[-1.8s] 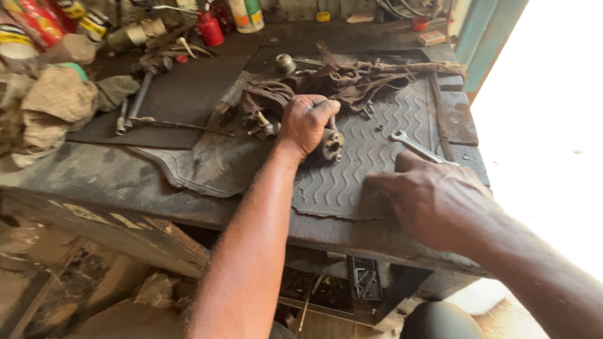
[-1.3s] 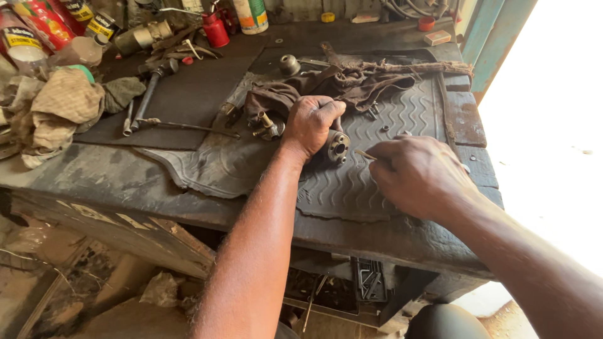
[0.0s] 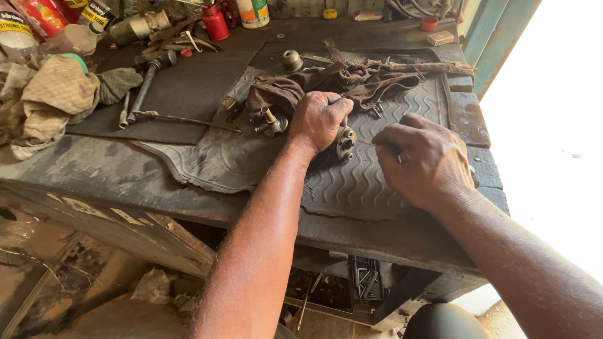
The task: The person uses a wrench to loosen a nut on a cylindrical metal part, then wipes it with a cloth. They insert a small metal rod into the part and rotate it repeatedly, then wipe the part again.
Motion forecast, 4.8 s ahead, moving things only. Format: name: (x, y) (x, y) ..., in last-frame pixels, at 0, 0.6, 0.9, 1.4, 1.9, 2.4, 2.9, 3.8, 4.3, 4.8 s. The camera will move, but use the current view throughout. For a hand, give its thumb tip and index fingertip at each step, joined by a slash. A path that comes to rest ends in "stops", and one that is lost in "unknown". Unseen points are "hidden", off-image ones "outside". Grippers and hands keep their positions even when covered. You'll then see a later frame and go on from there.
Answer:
thin metal rod tool: (369, 143) (385, 165) (404, 182) (370, 150) (358, 144) (360, 145) (408, 118) (364, 144) (355, 143) (355, 142)
left hand: (350, 100)/(343, 120) (349, 100)/(342, 119) (348, 98)/(342, 120) (349, 96)/(345, 121) (350, 95)/(344, 120) (351, 96)/(344, 118) (349, 96)/(343, 119) (351, 99)/(345, 120) (360, 108)/(349, 121) (361, 110)/(349, 120)
right hand: (380, 147)/(377, 142) (402, 177)/(390, 170) (414, 188)/(406, 180) (374, 157)/(371, 142) (367, 154)/(364, 143) (368, 149)/(366, 140) (411, 126)/(405, 117) (376, 153)/(372, 143) (363, 144)/(366, 138) (362, 141)/(365, 136)

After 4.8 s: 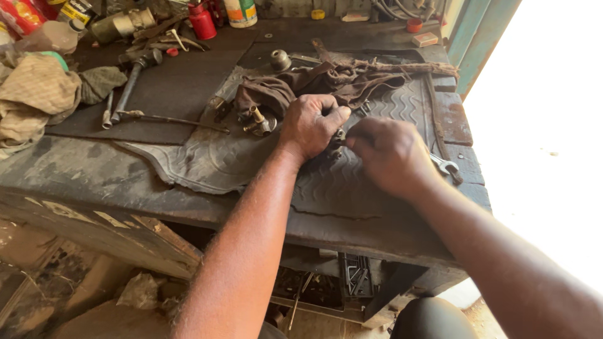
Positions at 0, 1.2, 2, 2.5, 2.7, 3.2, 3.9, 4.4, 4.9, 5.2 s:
right hand: (350, 140)/(353, 135) (360, 143)/(360, 140) (357, 137)/(366, 141) (353, 144)/(359, 138) (355, 149)/(364, 142) (359, 146)/(364, 136) (362, 148)/(363, 144) (363, 152)/(364, 146) (358, 148)/(361, 142) (358, 144)/(360, 135)

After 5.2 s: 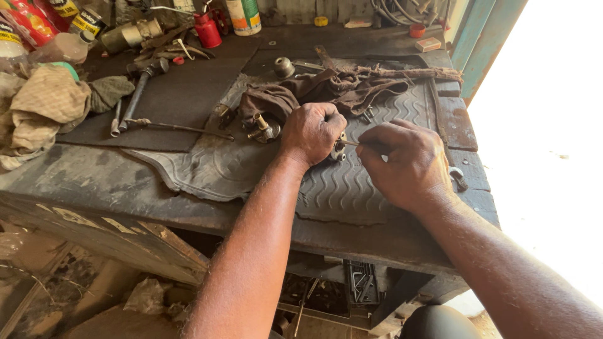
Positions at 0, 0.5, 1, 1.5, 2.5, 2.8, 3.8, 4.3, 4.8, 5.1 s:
cylindrical metal solenoid: (336, 150) (337, 149) (337, 149) (336, 150) (335, 145) (341, 148) (337, 141) (332, 144) (339, 143) (343, 135)
thin metal rod tool: (352, 143) (354, 143) (348, 149) (349, 151) (371, 118) (363, 121) (364, 145) (359, 149) (360, 149) (370, 138)
left hand: (343, 115)/(336, 128) (342, 116)/(336, 128) (343, 116)/(335, 128) (342, 116)/(334, 128) (344, 114)/(350, 118) (358, 126)/(350, 122) (346, 109)/(336, 120) (344, 111)/(330, 116) (347, 108)/(333, 117) (342, 102)/(334, 111)
right hand: (361, 151)/(363, 141) (361, 149)/(363, 144) (356, 156)/(359, 151) (356, 156)/(359, 153) (378, 134)/(382, 121) (372, 135)/(374, 123) (379, 151)/(378, 143) (369, 153)/(366, 143) (373, 151)/(372, 140) (379, 146)/(378, 132)

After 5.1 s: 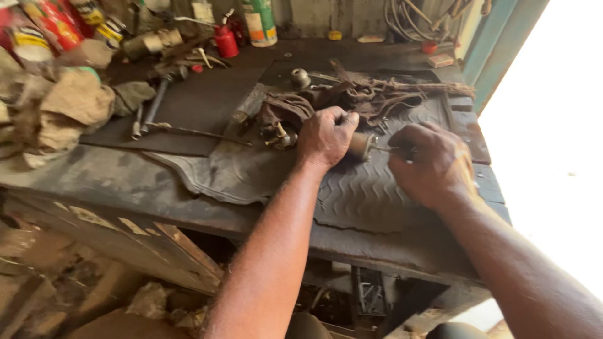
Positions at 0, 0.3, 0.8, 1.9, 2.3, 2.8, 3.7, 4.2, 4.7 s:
cylindrical metal solenoid: (356, 145) (359, 149) (344, 159) stops
thin metal rod tool: (384, 149) (390, 141) (395, 134) (373, 165) (368, 161) (367, 163) (366, 161) (367, 161) (370, 150)
left hand: (357, 113)/(348, 122) (366, 122)/(350, 132) (364, 137)/(350, 134) (347, 135)/(347, 137) (345, 135)/(346, 140) (344, 135)/(344, 139) stops
right hand: (394, 157)/(393, 144) (397, 147)/(399, 142) (400, 141)/(407, 131) (391, 176)/(383, 165) (386, 172)/(381, 164) (383, 172)/(378, 162) (381, 168)/(374, 161) (382, 165)/(377, 157) (376, 159)/(373, 145)

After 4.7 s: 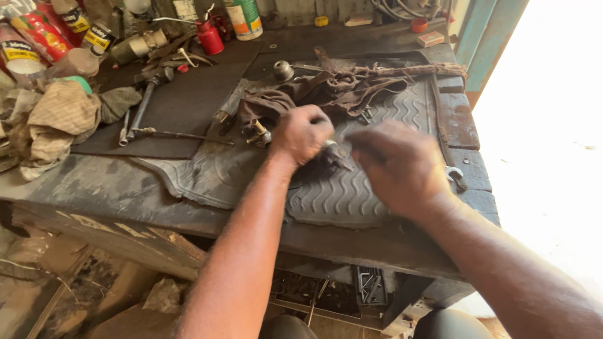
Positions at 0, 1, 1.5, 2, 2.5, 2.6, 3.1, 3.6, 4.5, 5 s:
cylindrical metal solenoid: (329, 154) (337, 155) (341, 149) (341, 150) (341, 150) (342, 151) (341, 150) (340, 145) (338, 149) (339, 150)
thin metal rod tool: (348, 143) (364, 140) (360, 147) (361, 145) (360, 146) (359, 146) (358, 154) (357, 147) (356, 153) (356, 160)
left hand: (330, 127)/(328, 128) (344, 119)/(335, 125) (343, 119)/(330, 128) (340, 119)/(330, 128) (339, 120)/(329, 129) (340, 119)/(329, 129) (339, 117)/(329, 128) (345, 114)/(330, 129) (344, 120)/(331, 128) (345, 123)/(330, 129)
right hand: (354, 151)/(351, 137) (375, 143)/(375, 138) (369, 153)/(369, 145) (372, 150)/(371, 142) (371, 153)/(370, 144) (368, 152)/(368, 144) (362, 155)/(361, 148) (365, 148)/(366, 140) (366, 151)/(366, 148) (368, 154)/(368, 152)

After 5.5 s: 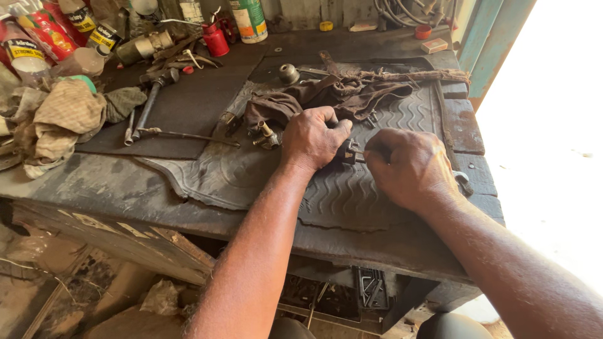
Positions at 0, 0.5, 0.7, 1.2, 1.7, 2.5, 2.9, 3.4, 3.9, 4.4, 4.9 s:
left hand: (351, 124)/(335, 132) (350, 124)/(335, 132) (349, 122)/(334, 133) (348, 121)/(332, 133) (348, 121)/(333, 132) (343, 113)/(329, 129) (351, 121)/(334, 127) (350, 111)/(326, 135) (349, 110)/(328, 130) (346, 102)/(327, 124) (345, 102)/(326, 129)
right hand: (368, 154)/(370, 150) (370, 150)/(370, 145) (372, 151)/(371, 148) (365, 152)/(366, 147) (364, 158)/(363, 153) (369, 167)/(369, 160) (370, 168)/(369, 160) (371, 164)/(369, 157) (372, 159)/(369, 156) (373, 154)/(372, 146) (372, 152)/(373, 145)

